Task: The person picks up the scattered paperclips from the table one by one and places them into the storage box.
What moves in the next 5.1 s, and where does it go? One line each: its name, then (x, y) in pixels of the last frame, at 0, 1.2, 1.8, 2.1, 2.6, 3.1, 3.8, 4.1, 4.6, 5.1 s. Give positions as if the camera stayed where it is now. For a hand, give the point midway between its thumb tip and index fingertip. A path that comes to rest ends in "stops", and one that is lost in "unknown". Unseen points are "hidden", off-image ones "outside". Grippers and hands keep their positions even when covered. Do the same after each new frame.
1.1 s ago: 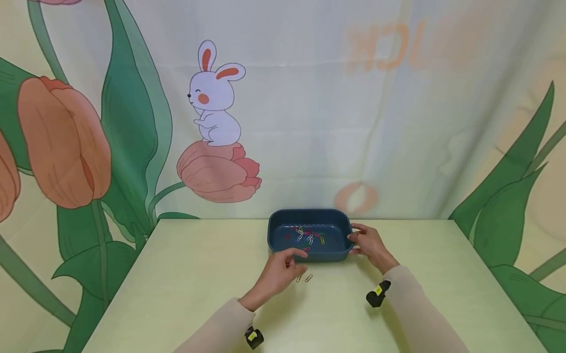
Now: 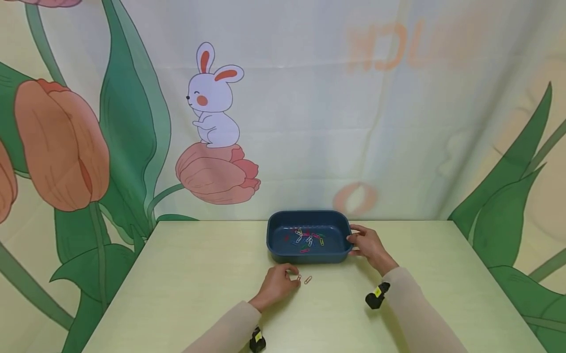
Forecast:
pink paperclip: (299, 278) (301, 287) (305, 281) (301, 265) (296, 234) (296, 224) (295, 221) hidden hidden hidden
left hand: (291, 267) (292, 275) (295, 265) (293, 251) (289, 228) (289, 214) (288, 211) (289, 209) (294, 213) (298, 237)

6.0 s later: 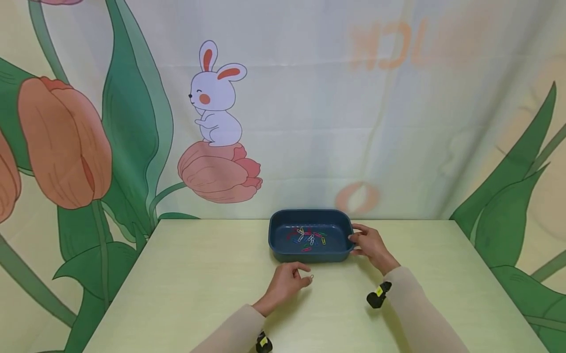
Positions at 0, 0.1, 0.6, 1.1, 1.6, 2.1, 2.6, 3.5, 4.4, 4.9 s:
red paperclip: (310, 277) (310, 277) (310, 277) (313, 281) (314, 284) (319, 280) (317, 264) (317, 222) (313, 218) hidden
left hand: (302, 263) (302, 264) (303, 266) (302, 270) (303, 272) (308, 267) (308, 251) (308, 212) stops

